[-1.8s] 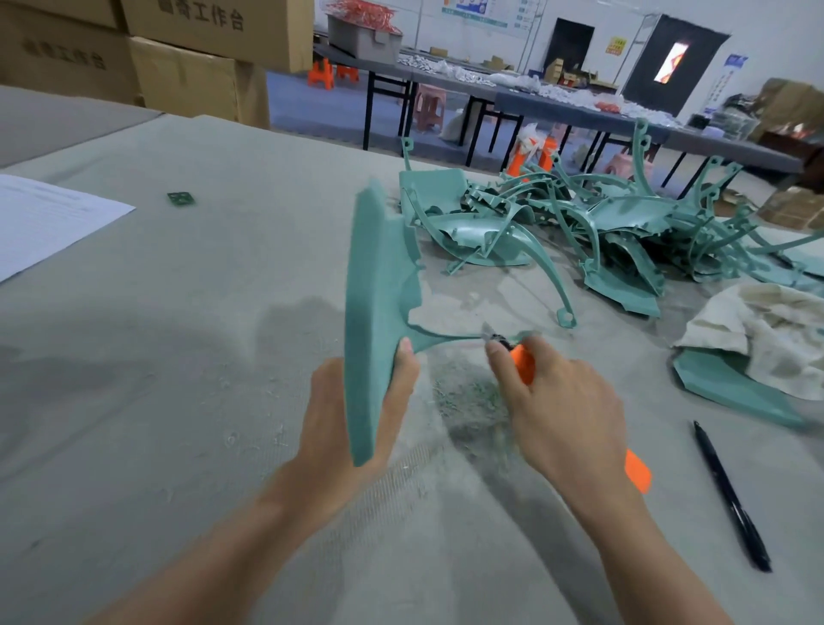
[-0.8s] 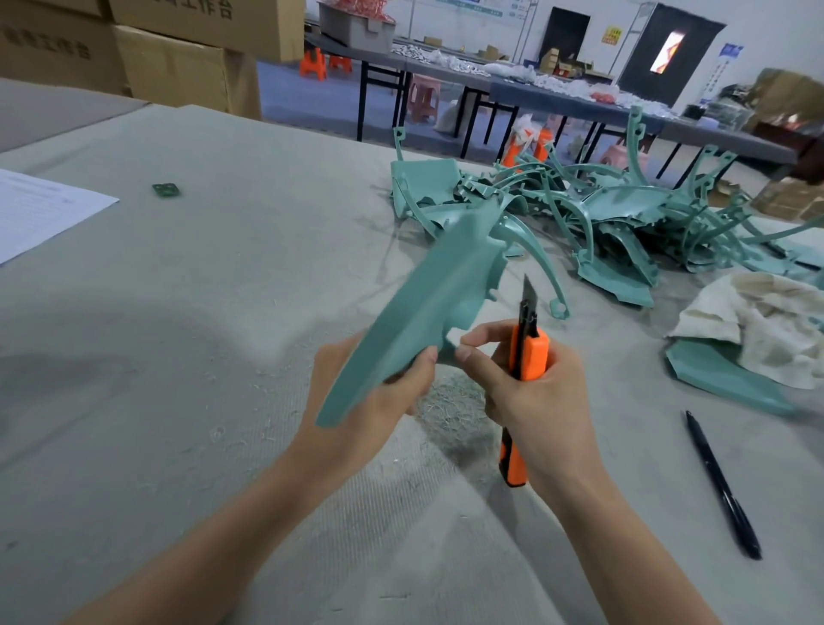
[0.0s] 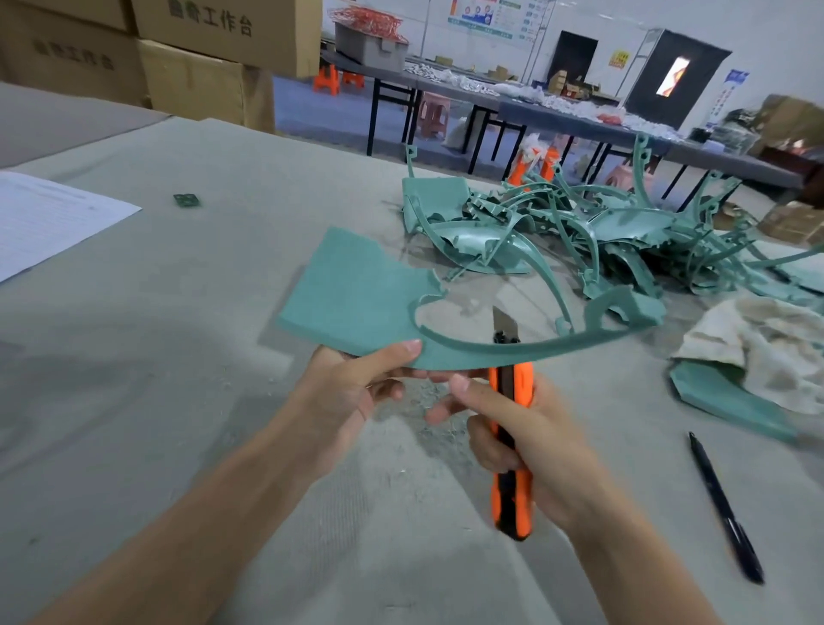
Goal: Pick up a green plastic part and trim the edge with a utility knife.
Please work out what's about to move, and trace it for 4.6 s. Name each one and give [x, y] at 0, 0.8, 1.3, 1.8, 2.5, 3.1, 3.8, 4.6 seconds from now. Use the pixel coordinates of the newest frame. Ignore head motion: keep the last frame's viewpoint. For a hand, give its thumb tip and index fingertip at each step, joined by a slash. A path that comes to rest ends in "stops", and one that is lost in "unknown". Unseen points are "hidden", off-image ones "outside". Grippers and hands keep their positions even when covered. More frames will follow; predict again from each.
green plastic part with long curved arm: [380, 309] [407, 276] [437, 274] [435, 274] [434, 271] [444, 280] [441, 272] [452, 280]
orange and black utility knife: [512, 419] [488, 394] [490, 393] [495, 391] [501, 388] [498, 395] stops
left hand: [417, 348]/[421, 329] [397, 322]/[416, 334] [426, 332]/[448, 345] [419, 335]/[436, 340] [424, 333]/[441, 330] [429, 341]/[449, 339] [431, 341]/[448, 331] [433, 343]/[453, 340]
right hand: [453, 385]/[430, 379] [477, 363]/[440, 387] [450, 367]/[486, 416] [451, 368]/[498, 417] [467, 358]/[483, 411] [467, 369]/[495, 424] [466, 358]/[483, 414] [461, 364]/[485, 420]

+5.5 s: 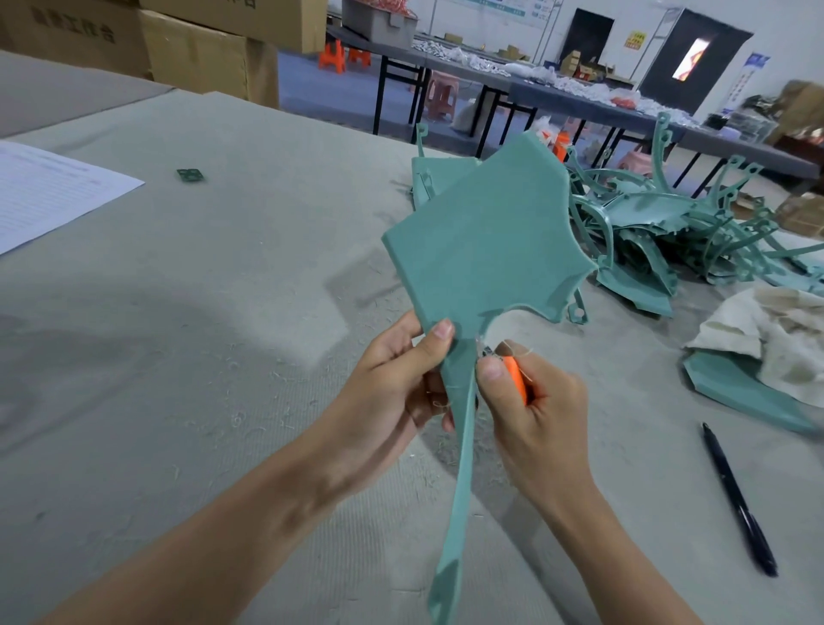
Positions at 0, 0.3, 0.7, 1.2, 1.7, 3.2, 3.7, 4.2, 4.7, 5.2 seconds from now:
green plastic part with long curved arm: [479, 260] [485, 267] [474, 258] [475, 259] [472, 255] [456, 253] [471, 259] [484, 264] [453, 259] [370, 225]
orange and black utility knife: [515, 380] [521, 376] [518, 381] [517, 379] [515, 380] [545, 375] [545, 388] [547, 387] [563, 383] [557, 383]
left hand: [455, 325]/[478, 338] [458, 330]/[483, 334] [454, 324]/[474, 326] [454, 327]/[476, 327] [452, 322]/[469, 328] [445, 317]/[459, 314] [453, 332]/[463, 311] [464, 340]/[474, 317] [442, 326]/[448, 305] [404, 301]/[412, 290]
right hand: [478, 346]/[500, 407] [489, 347]/[518, 404] [482, 352]/[521, 409] [478, 353]/[510, 411] [475, 355]/[506, 414] [495, 338]/[500, 387] [470, 354]/[477, 365] [480, 356]/[491, 371] [515, 338]/[509, 356] [491, 364]/[498, 332]

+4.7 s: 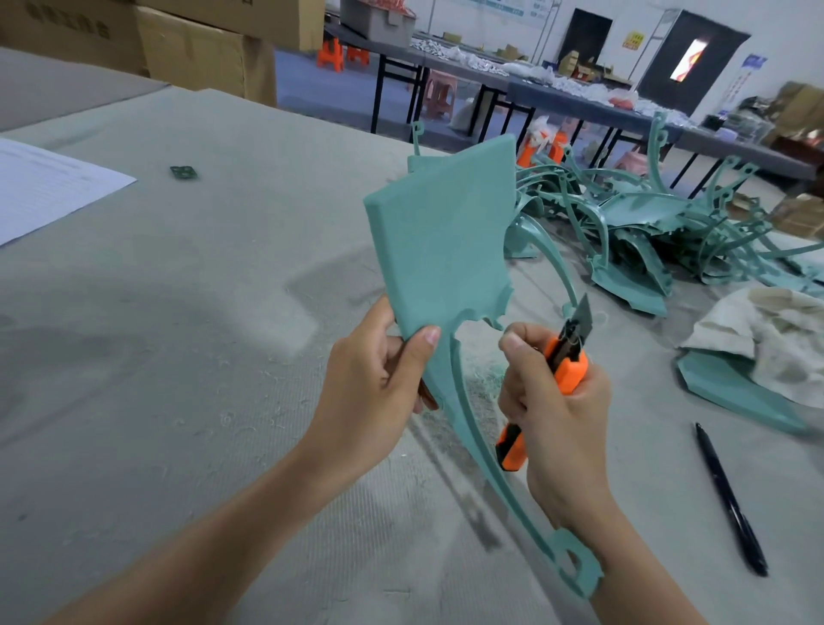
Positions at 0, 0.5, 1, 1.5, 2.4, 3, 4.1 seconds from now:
green plastic part with long curved arm: [444, 258] [360, 223] [377, 255] [343, 245] [354, 226] [463, 274] [477, 274]
orange and black utility knife: [554, 383] [548, 383] [534, 388] [541, 389] [567, 395] [577, 381] [573, 381]
left hand: [433, 325]/[440, 304] [395, 300]/[404, 289] [437, 327]/[437, 300] [409, 304]/[417, 287] [391, 296]/[391, 287] [438, 349]/[443, 347] [444, 344]/[446, 351]
right hand: [507, 337]/[500, 355] [483, 363]/[489, 332] [456, 351]/[471, 350] [491, 353]/[487, 357] [530, 321]/[528, 338] [540, 313]/[550, 340] [575, 303]/[537, 343]

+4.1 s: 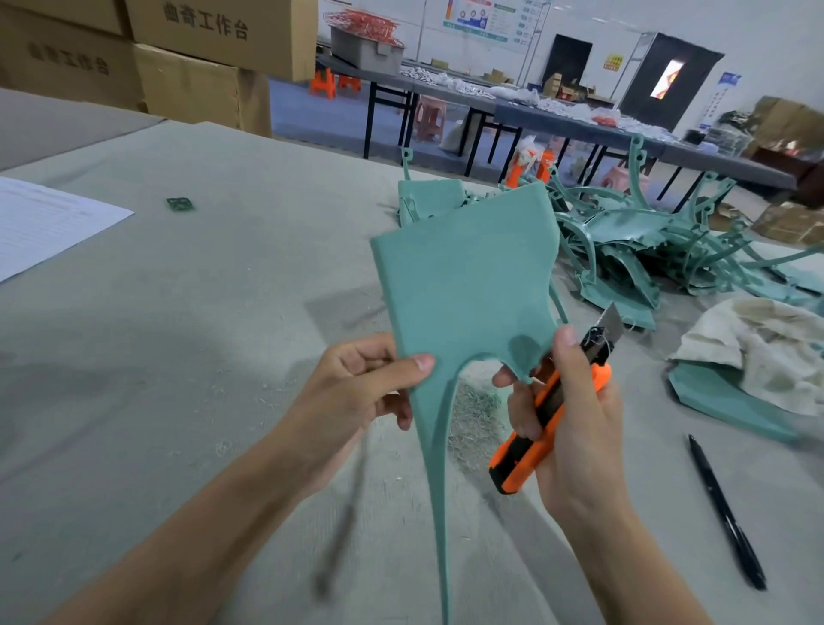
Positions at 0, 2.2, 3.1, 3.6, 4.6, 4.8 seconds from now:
green plastic part with long curved arm: [463, 299] [409, 316] [445, 339] [412, 315] [436, 326] [442, 330]
orange and black utility knife: [559, 399] [520, 420] [525, 408] [487, 405] [497, 401] [509, 395]
left hand: [435, 367]/[438, 374] [437, 355]/[451, 349] [457, 379]/[440, 427] [421, 348]/[414, 386] [443, 372]/[401, 409] [445, 375]/[402, 412]
right hand: [557, 324]/[524, 363] [504, 354]/[474, 393] [469, 363]/[470, 398] [449, 382]/[473, 420] [454, 377]/[494, 417] [467, 366]/[510, 410]

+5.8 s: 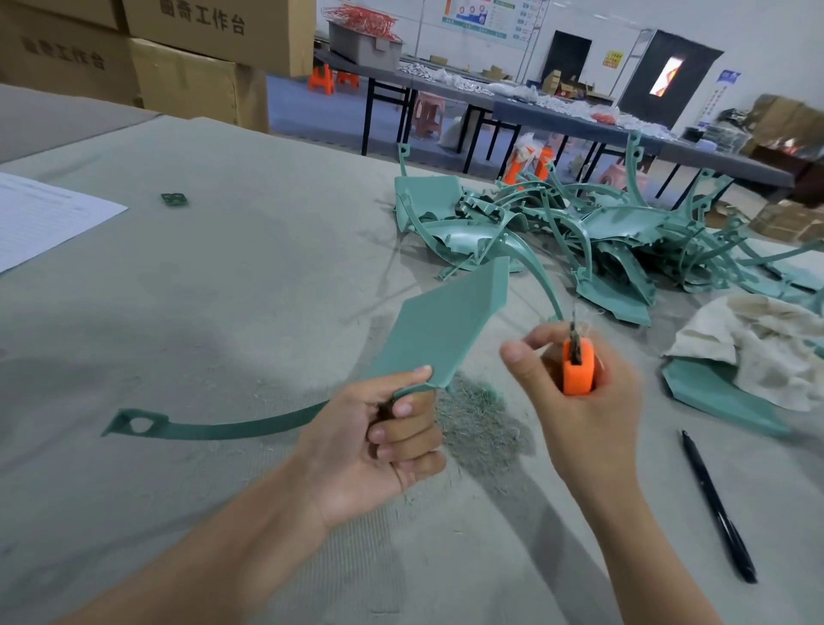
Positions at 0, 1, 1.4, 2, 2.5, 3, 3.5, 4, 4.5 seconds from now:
green plastic part with long curved arm: [435, 332] [455, 339] [455, 336] [452, 349] [435, 330] [421, 348] [397, 320] [416, 332] [413, 335]
orange and black utility knife: [578, 369] [520, 403] [543, 391] [600, 390] [575, 394] [551, 401] [488, 392] [477, 397] [477, 398]
left hand: [434, 376]/[394, 412] [448, 389]/[391, 427] [448, 386]/[391, 425] [439, 395]/[386, 428] [402, 328]/[360, 388] [398, 354]/[412, 329] [365, 345]/[372, 320] [387, 361]/[396, 334] [386, 359]/[393, 335]
right hand: [505, 340]/[525, 360] [470, 385]/[476, 400] [472, 372]/[499, 379] [571, 330]/[564, 308] [524, 340]/[528, 329] [485, 358]/[490, 347] [452, 370]/[450, 387] [431, 377]/[452, 408] [433, 374]/[457, 403]

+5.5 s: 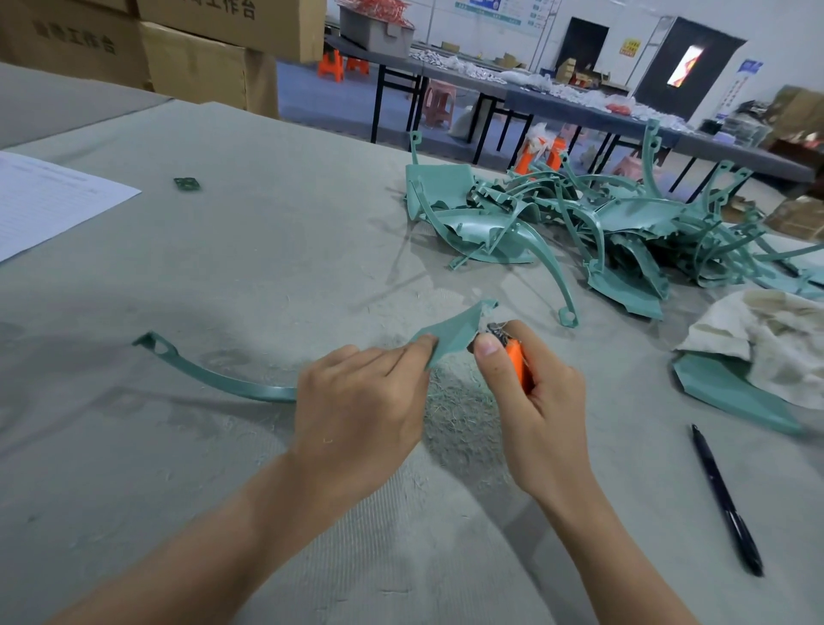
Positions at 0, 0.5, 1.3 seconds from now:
green plastic part with long curved arm: [444, 334] [441, 328] [464, 340]
orange and black utility knife: [518, 365] [502, 382] [561, 367]
left hand: [417, 355]/[421, 336] [414, 350]/[420, 332] [427, 362]/[440, 335]
right hand: [482, 333]/[496, 385] [462, 350]/[495, 401] [543, 311]/[515, 356]

